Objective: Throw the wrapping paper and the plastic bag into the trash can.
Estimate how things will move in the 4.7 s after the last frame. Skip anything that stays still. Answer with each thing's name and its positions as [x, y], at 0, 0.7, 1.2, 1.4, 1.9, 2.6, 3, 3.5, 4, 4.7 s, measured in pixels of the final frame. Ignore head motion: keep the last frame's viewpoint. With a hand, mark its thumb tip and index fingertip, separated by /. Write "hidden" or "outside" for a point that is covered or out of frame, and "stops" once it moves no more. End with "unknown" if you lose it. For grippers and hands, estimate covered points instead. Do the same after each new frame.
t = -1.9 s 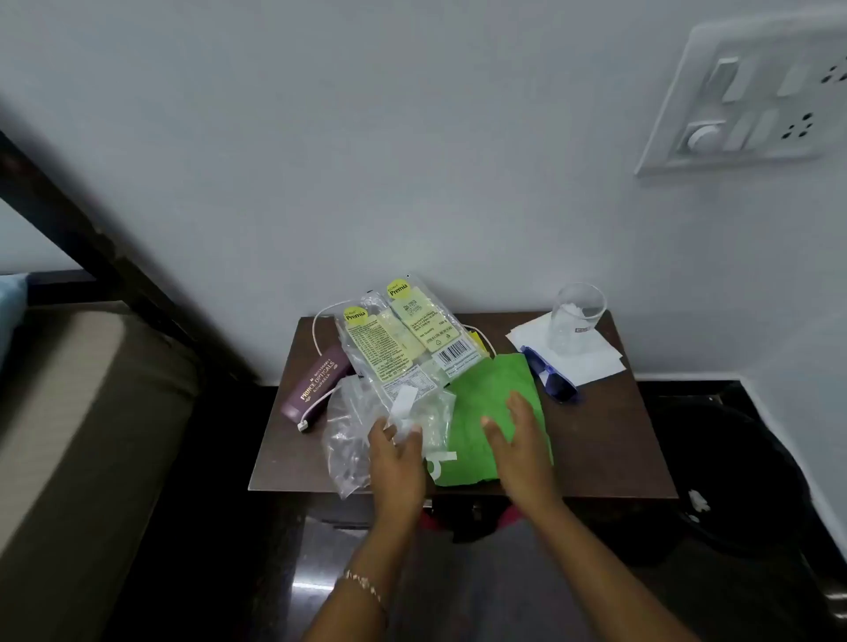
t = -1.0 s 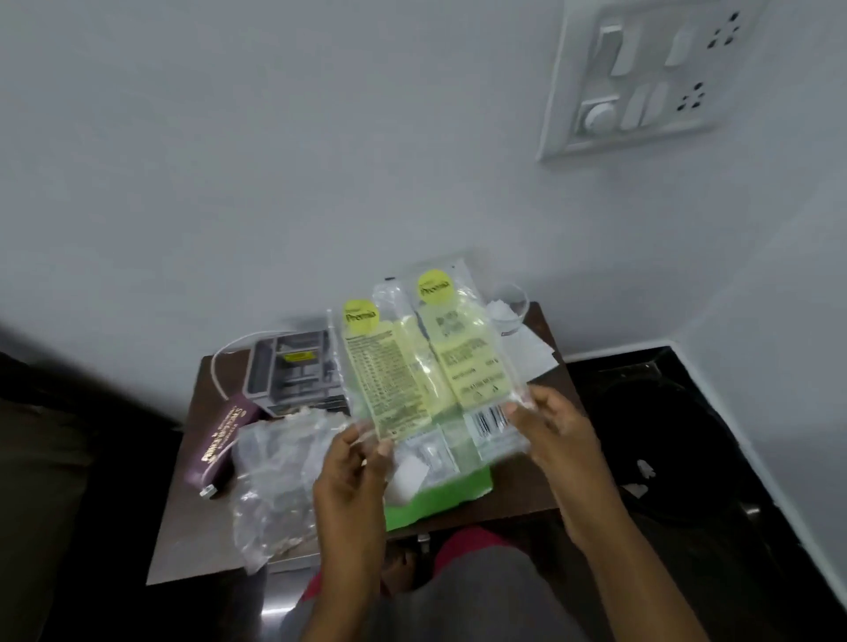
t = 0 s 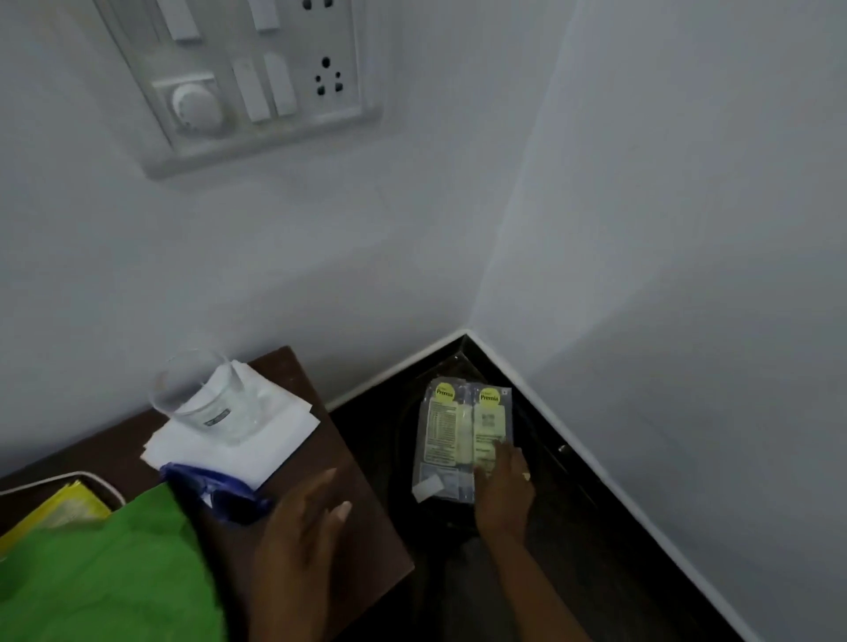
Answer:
clear wrapper with yellow labels: [464, 439] [475, 437] [486, 413] stops
green wrapping paper: [116, 580] [116, 580] [116, 580] [115, 633] [132, 603] [498, 426] [463, 441] [449, 442] [419, 481] [419, 481]
left hand: [353, 510]/[352, 467] outside outside outside outside [444, 444]/[451, 430] [422, 467]/[419, 423] [457, 497]/[446, 456] [371, 527]/[367, 478] outside
right hand: [478, 469]/[494, 445] [452, 444]/[451, 451] [196, 617]/[222, 588] outside/[187, 617] [214, 636]/[221, 577] [548, 459]/[563, 442] [487, 472]/[490, 448] [471, 476]/[474, 478] [447, 473]/[453, 473] outside

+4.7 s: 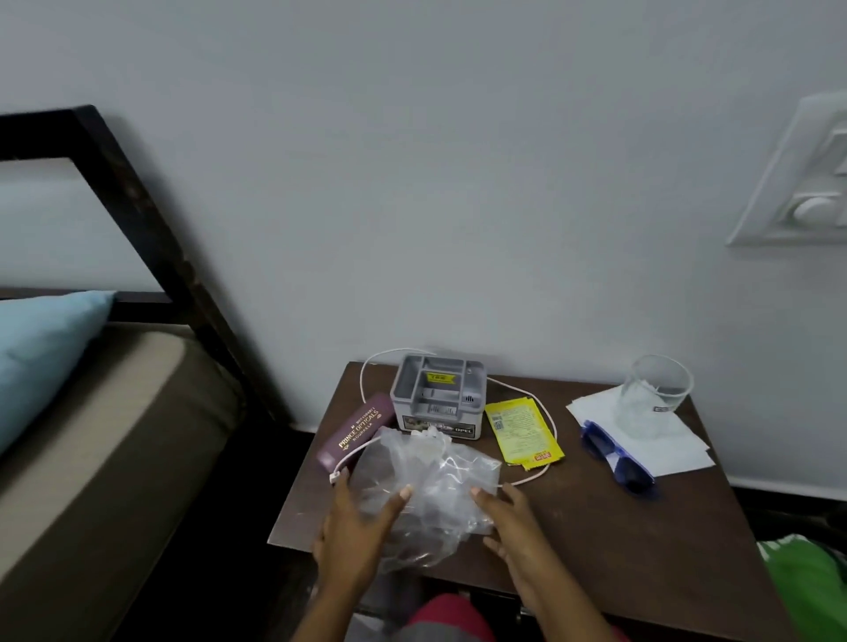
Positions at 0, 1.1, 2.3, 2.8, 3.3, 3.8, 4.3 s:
clear plastic bag: [423, 494] [844, 577] [836, 615] outside stops
yellow sachet: [524, 432] [524, 432] [524, 432] [524, 432] [558, 438] outside outside
left hand: [414, 487]/[352, 468] [811, 549]/[819, 521] [800, 535]/[790, 505] [503, 454]/[488, 438] [544, 462]/[540, 449] [827, 553]/[833, 543] [840, 592]/[821, 556]
right hand: [465, 493]/[485, 480] outside outside [568, 449]/[566, 459] [599, 468]/[594, 462] outside outside

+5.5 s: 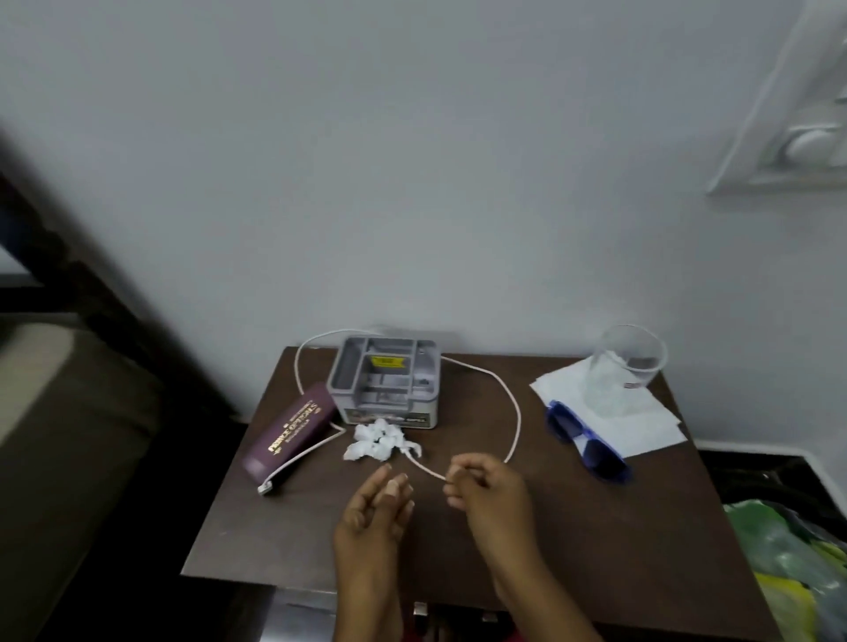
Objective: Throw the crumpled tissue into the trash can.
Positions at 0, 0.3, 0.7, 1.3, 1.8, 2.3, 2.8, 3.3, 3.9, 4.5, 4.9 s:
crumpled white tissue: [380, 441] [379, 439] [401, 452] [398, 476] [386, 487] [500, 499] [748, 547] [840, 513] [793, 517] stops
left hand: [397, 486]/[394, 465] [365, 493]/[360, 475] [392, 458]/[379, 436] [385, 476]/[380, 462] [363, 486]/[366, 466] [495, 493]/[513, 473] [814, 555]/[845, 549] [841, 526]/[818, 477] [840, 593]/[842, 562] [546, 435]/[543, 406] [535, 414]/[551, 399]
right hand: [454, 470]/[447, 466] [417, 448]/[417, 442] [448, 465]/[440, 467] [435, 479]/[416, 460] [390, 499]/[383, 490] [509, 511]/[508, 482] [808, 552]/[801, 528] outside outside [702, 496]/[709, 491] [619, 481]/[617, 468]

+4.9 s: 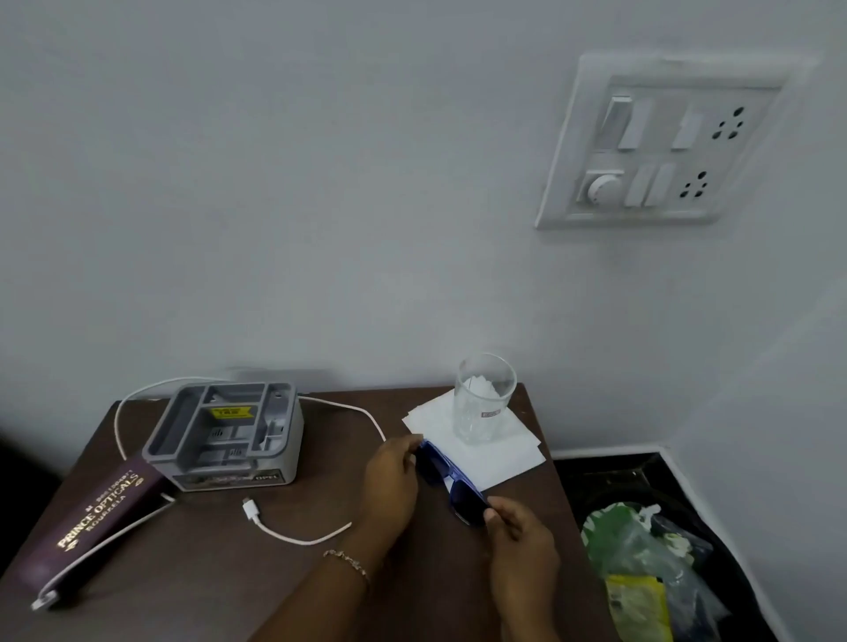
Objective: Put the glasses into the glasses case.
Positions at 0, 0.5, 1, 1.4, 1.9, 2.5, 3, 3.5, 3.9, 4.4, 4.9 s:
blue sunglasses: [451, 482] [491, 547] [491, 559] stops
maroon glasses case: [93, 522] [93, 522] [93, 522] [93, 522] [86, 535] [66, 507] [313, 614] [311, 614] [302, 611] [314, 603] [318, 582]
left hand: [405, 455]/[422, 436] [428, 544]/[440, 527] [385, 559]/[389, 541] [25, 575]/outside [95, 584]/[64, 536] [48, 587]/[8, 510] outside/[246, 577] outside/[255, 564] outside/[252, 576] outside/[263, 580] outside/[246, 548]
right hand: [487, 517]/[485, 503] [545, 542]/[535, 532] [535, 535]/[532, 512] [206, 499]/[207, 474] [126, 482]/[161, 430] [158, 466]/[143, 420] [367, 639]/[358, 568] outside/[335, 597] outside/[353, 598] [355, 631]/[345, 571] [391, 538]/[385, 478]

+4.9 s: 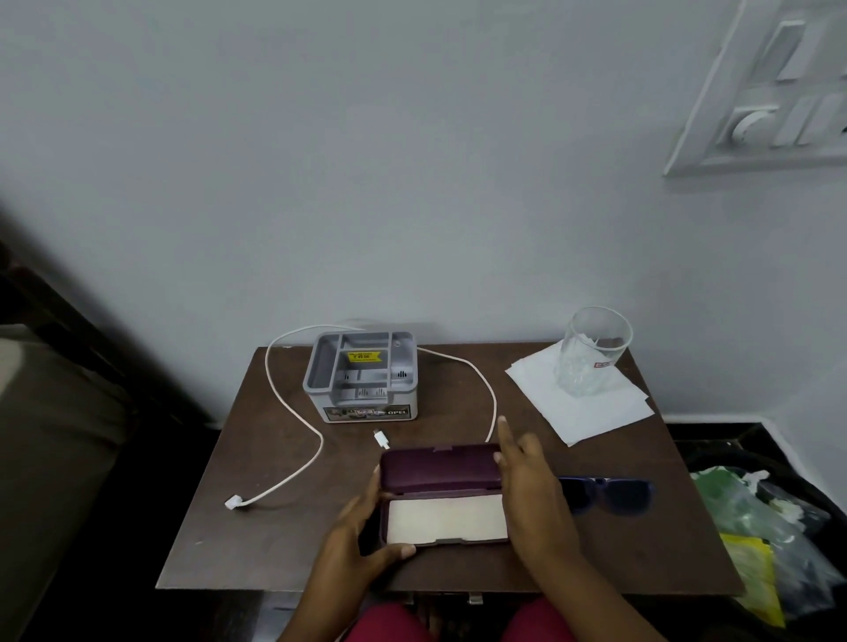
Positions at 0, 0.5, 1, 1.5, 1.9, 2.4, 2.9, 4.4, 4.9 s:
blue sunglasses: [602, 495] [602, 495] [602, 495] [602, 495] [601, 483] [455, 489] [451, 514] hidden hidden
left hand: [419, 557]/[384, 464] [420, 545]/[395, 468] [398, 537]/[347, 468] [593, 508]/[528, 465] [584, 485]/[550, 450] [398, 490]/[411, 484] [401, 509]/[408, 501] [372, 496]/[388, 481] [395, 503]/[391, 487]
right hand: [505, 468]/[498, 416] [505, 489]/[490, 459] [530, 468]/[525, 448] [682, 499]/[678, 476] [662, 487]/[658, 468] [513, 481]/[504, 471] [503, 501]/[502, 520] [521, 497]/[507, 483] [496, 507]/[500, 480]

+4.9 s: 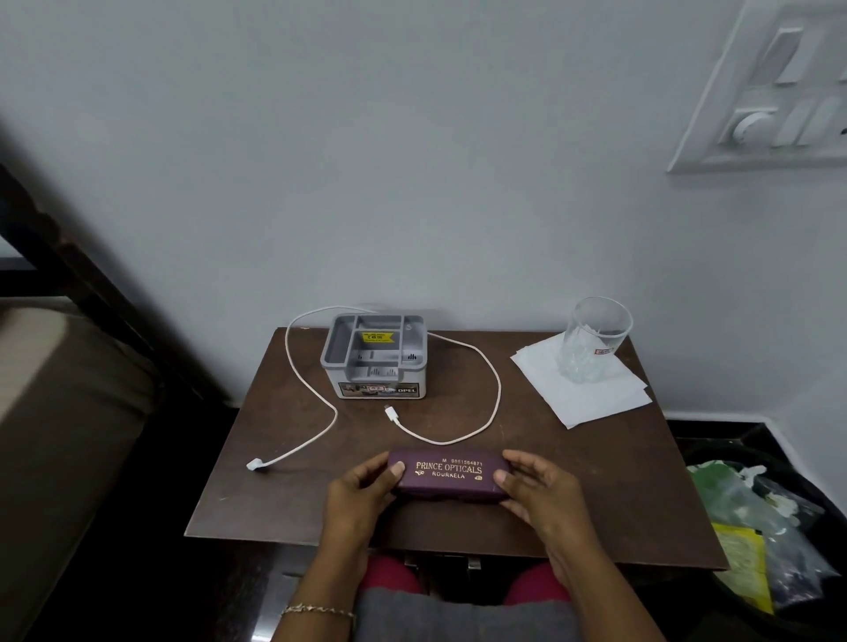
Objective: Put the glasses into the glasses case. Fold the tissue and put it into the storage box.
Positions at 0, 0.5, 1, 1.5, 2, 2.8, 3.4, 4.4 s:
maroon glasses case: [449, 474] [389, 473] [314, 439] [290, 416] stops
clear drinking glass: [594, 339] [594, 339] [594, 339] [594, 339] [594, 339] [597, 335] [608, 326] [574, 334]
flat white tissue sheets: [581, 379] [581, 379] [581, 379] [581, 379] [581, 379] [579, 384] [537, 458] [566, 453]
left hand: [402, 470]/[399, 456] [342, 471]/[331, 461] [298, 444]/[246, 431] [296, 432]/[231, 423] [377, 512]/[354, 457] [575, 389]/[543, 395] [508, 479]/[492, 440] [543, 484]/[515, 428]
right hand: [495, 477]/[501, 453] [431, 483]/[438, 453] [347, 463]/[357, 418] [325, 457]/[344, 405] [426, 471]/[419, 438] [567, 362]/[609, 328] [578, 344]/[616, 321] [586, 471]/[575, 472]

